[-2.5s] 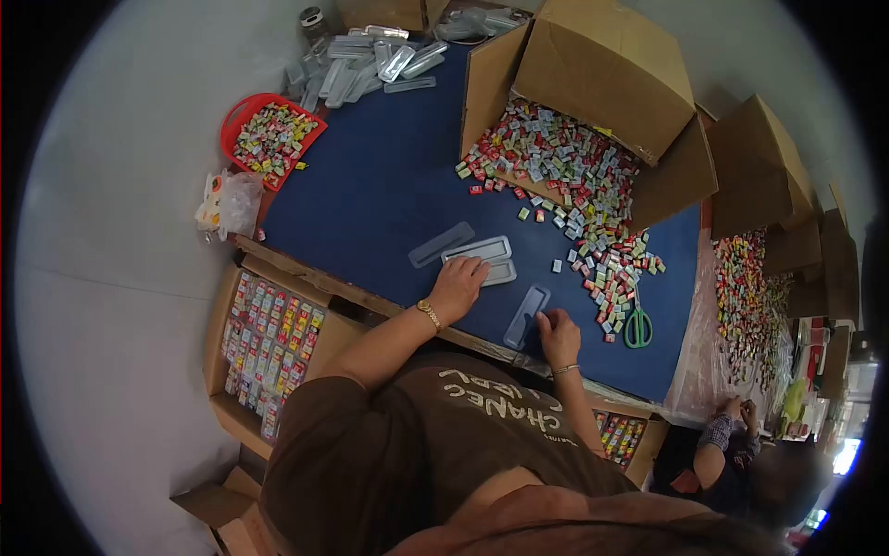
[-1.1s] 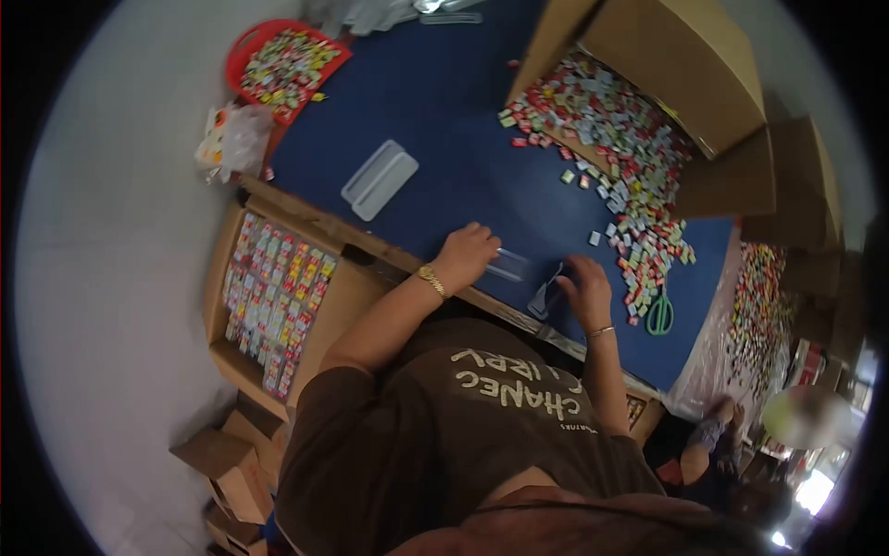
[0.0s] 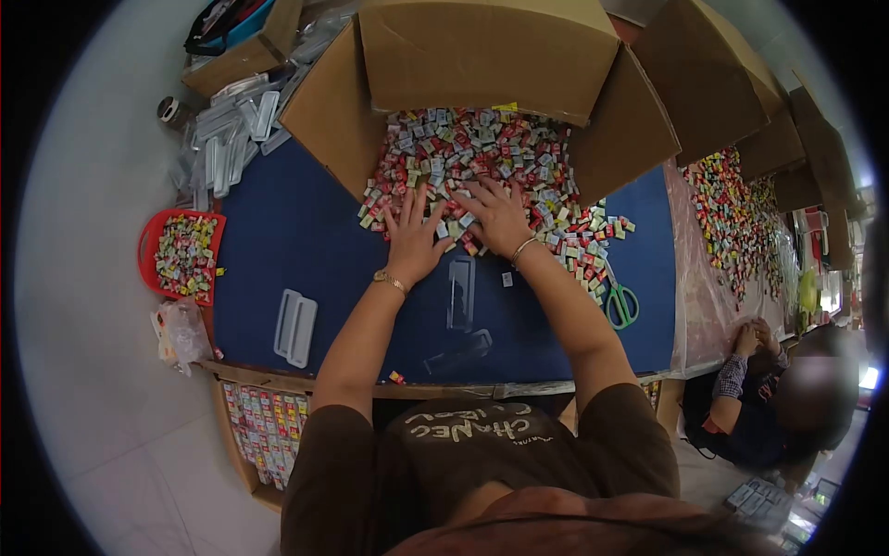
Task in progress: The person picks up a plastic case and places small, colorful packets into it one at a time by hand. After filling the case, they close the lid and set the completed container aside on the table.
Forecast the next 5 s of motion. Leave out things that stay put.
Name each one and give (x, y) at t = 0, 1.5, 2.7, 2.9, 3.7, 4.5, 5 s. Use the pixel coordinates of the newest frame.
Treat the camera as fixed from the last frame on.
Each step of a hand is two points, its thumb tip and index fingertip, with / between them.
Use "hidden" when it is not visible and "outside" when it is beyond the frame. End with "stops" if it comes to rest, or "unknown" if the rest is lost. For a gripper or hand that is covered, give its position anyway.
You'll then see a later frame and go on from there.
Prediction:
left hand: (449, 238)/(441, 203) (471, 307)/(478, 290) (453, 279)/(458, 268) (439, 286)/(445, 275) (453, 315)/(455, 294) (432, 320)/(432, 297) (452, 321)/(458, 294)
right hand: (471, 225)/(457, 193) (494, 303)/(501, 288) (515, 284)/(512, 274) (523, 298)/(519, 287) (503, 312)/(501, 296) (452, 320)/(444, 304) (499, 316)/(493, 295)

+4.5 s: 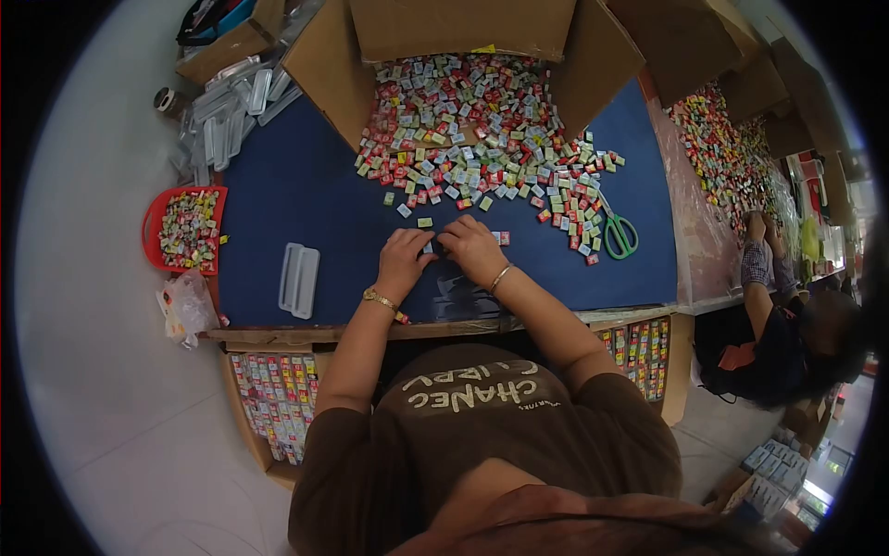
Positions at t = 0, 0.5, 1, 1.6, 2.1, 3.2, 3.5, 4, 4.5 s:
clear plastic case tray: (458, 277) (458, 277) (458, 277) (483, 275) (480, 273) (462, 273) (460, 273) (458, 276) (470, 294)
clear plastic case tray: (465, 303) (465, 303) (465, 303) (465, 303) (465, 303) (465, 303) (465, 303) (478, 305) (465, 268)
row of small colorful packets: (473, 242) (473, 242) (472, 250) (482, 273) hidden (463, 272) (461, 273) (458, 276) (470, 294)
left hand: (432, 257)/(431, 233) (452, 257)/(456, 229) (456, 259)/(460, 240) (460, 290)/(463, 274) (490, 288)/(498, 271) (439, 293)/(441, 263) (437, 293)/(438, 264) (429, 293)/(430, 266) (424, 233)/(431, 219)
right hand: (452, 256)/(443, 239) (498, 249)/(490, 228) (493, 253)/(483, 241) (507, 278)/(506, 260) (511, 248)/(504, 235) (494, 283)/(486, 263) (490, 278)/(486, 263) (498, 288)/(501, 283) (473, 221)/(472, 214)

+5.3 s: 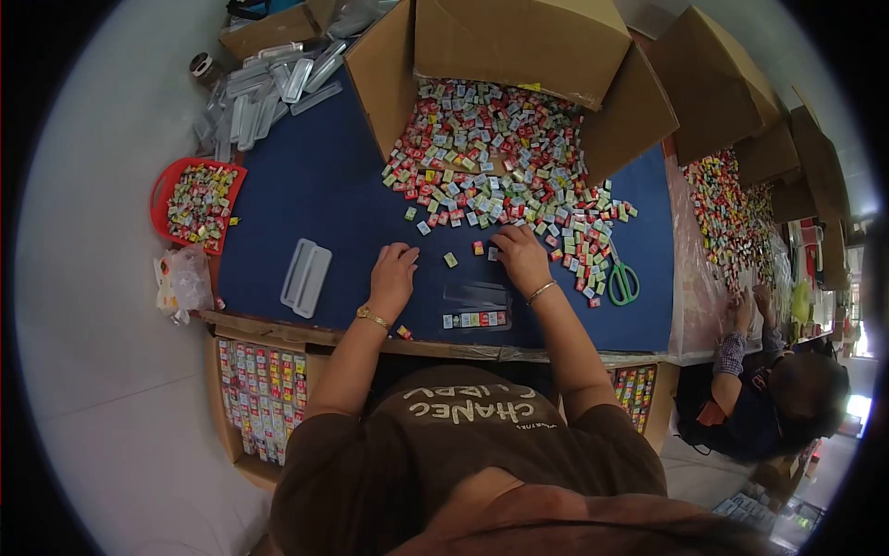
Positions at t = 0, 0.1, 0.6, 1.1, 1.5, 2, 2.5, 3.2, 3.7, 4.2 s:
clear plastic case tray: (475, 293) (475, 293) (475, 293) (475, 293) (475, 293) (475, 293) (475, 293) (473, 295) (468, 302) (477, 319)
row of small colorful packets: hidden hidden (478, 248) (478, 252) (478, 254) (478, 254) (476, 263) (473, 294) (468, 301) (476, 322)
left hand: (416, 266)/(416, 247) (425, 270)/(423, 250) (460, 262)/(457, 240) (460, 255)/(463, 236) (424, 245)/(430, 230) (444, 263)/(445, 243) (461, 270)/(471, 253) (454, 302)/(459, 283) (450, 311)/(458, 286) (326, 279)/(317, 265)
right hand: (500, 255)/(496, 239) (497, 258)/(491, 243) (497, 258)/(500, 242) (489, 252)/(494, 232) (502, 247)/(500, 231) (498, 273)/(500, 252) (490, 274)/(486, 255) (496, 303)/(498, 287) (494, 315)/(491, 296) (538, 298)/(544, 281)

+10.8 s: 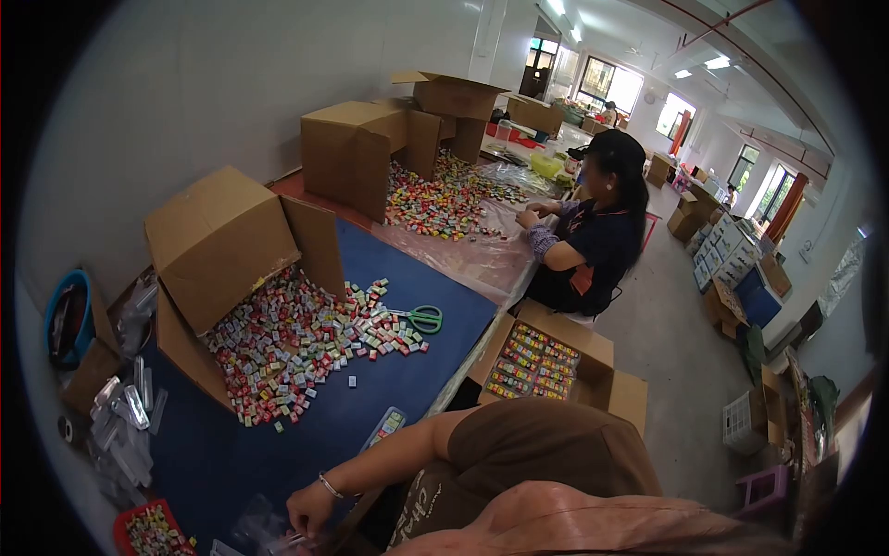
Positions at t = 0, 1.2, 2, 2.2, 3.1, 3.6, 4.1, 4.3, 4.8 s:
stack of clear plastic cases: hidden outside outside outside outside outside outside outside (253, 531)
empty clear plastic shell: hidden hidden (308, 527) (275, 499) (261, 465) stops
empty clear plastic shell: hidden hidden (293, 533) (304, 530) (260, 511) (229, 508) stops
right hand: (315, 536)/(313, 536) (322, 536)/(314, 535) (323, 520)/(319, 520) (292, 501)/(288, 497) (275, 493)/(271, 490) (317, 524)/(309, 523) (302, 540)/(296, 540) (291, 534)/(288, 533) (276, 539)/(269, 532)

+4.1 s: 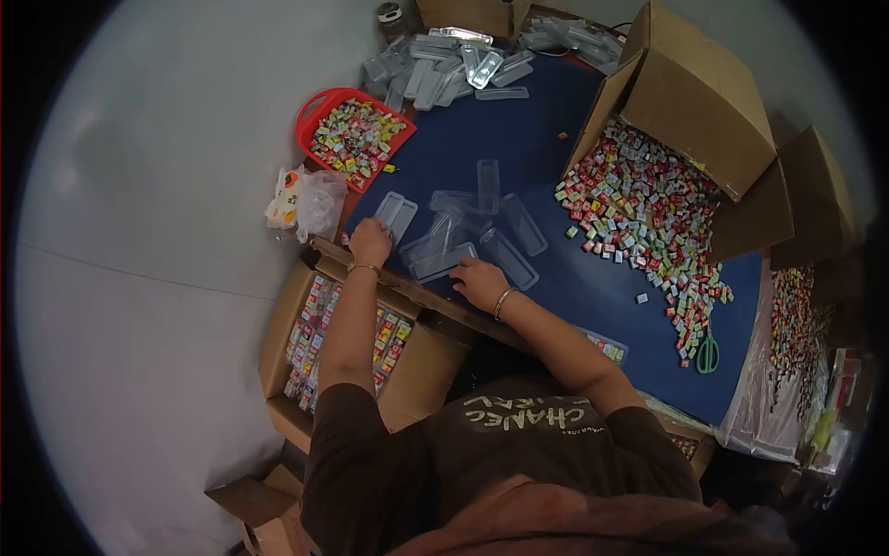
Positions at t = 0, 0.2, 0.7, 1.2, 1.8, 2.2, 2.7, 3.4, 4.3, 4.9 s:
stack of clear plastic cases: (393, 220) (388, 217) (449, 237) (488, 261) (484, 257) (488, 259) (485, 256) (474, 257) (469, 268) (468, 265)
left hand: (384, 231)/(381, 229) (380, 231)/(378, 227) (448, 263)/(440, 257) (484, 282)/(482, 260) (505, 281)/(508, 266) (525, 289)/(524, 271) (506, 287)/(508, 272) (498, 290)/(499, 272) (484, 291)/(484, 273) (482, 294)/(484, 274)
right hand: (456, 285)/(454, 278) (462, 276)/(461, 271) (450, 261)/(452, 251) (490, 277)/(490, 264) (515, 297)/(515, 287) (530, 304)/(529, 299) (532, 287)/(534, 283) (510, 302)/(507, 303) (517, 279)/(520, 274) (500, 306)/(498, 304)

